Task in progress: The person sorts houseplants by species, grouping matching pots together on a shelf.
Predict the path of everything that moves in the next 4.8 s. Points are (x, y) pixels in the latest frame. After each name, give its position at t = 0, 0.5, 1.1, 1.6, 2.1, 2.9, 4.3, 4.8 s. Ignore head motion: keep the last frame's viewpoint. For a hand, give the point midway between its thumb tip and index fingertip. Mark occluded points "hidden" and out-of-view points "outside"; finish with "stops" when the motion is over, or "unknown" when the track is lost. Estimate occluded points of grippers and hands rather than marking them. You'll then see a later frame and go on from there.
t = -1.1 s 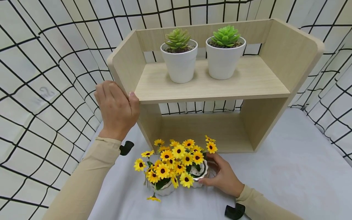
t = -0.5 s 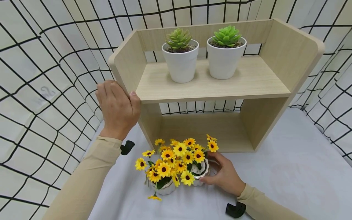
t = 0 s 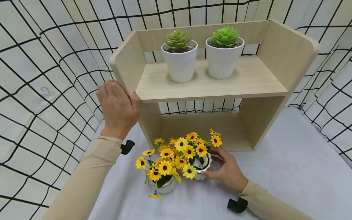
yellow sunflowers in white ceramic pot: (198, 159) (203, 150) (208, 138) (212, 129) (214, 122) (217, 120) stops
right hand: (197, 161) (202, 154) (209, 143) (212, 134) (213, 128) (216, 124) (211, 140) (187, 162)

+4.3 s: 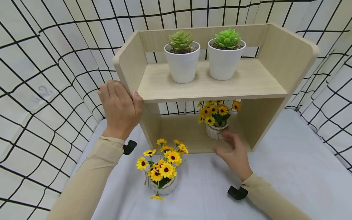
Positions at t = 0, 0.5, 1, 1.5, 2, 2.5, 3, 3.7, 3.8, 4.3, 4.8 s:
yellow sunflowers in white ceramic pot: (163, 172) (163, 172) (163, 172) (163, 172) (163, 171) (165, 168) (174, 156) (178, 137) (178, 135) (179, 129) (179, 126)
right hand: (210, 141) (187, 162) (170, 174) (164, 176) (162, 173) (164, 172) (174, 160) (178, 143) (178, 141) (178, 135) (178, 132)

